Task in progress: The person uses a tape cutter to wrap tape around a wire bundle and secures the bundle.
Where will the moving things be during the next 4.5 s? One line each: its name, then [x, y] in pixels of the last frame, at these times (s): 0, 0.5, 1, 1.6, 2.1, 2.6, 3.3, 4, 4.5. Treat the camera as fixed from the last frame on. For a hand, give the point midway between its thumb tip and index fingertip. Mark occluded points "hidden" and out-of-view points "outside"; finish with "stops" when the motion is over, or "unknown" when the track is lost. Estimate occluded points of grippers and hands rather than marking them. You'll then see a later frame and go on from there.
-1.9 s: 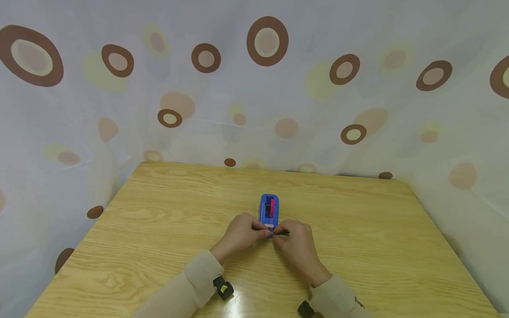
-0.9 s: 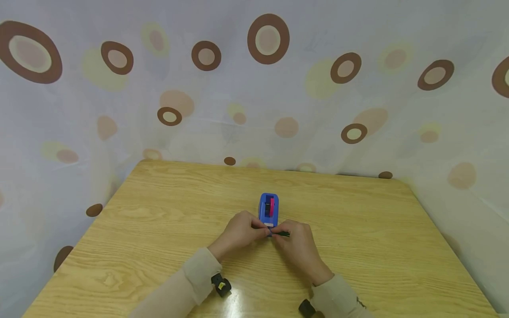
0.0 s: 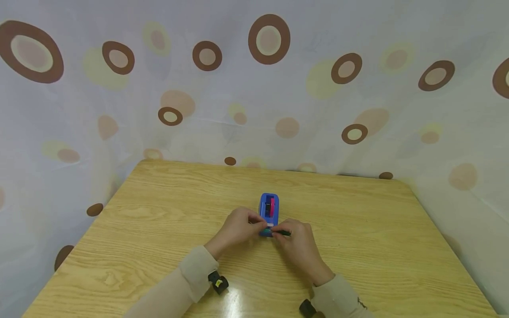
green wire bundle: [269, 231] [269, 231] [269, 232] [268, 232] [267, 232] [268, 232] [267, 226] [269, 222] [271, 221]

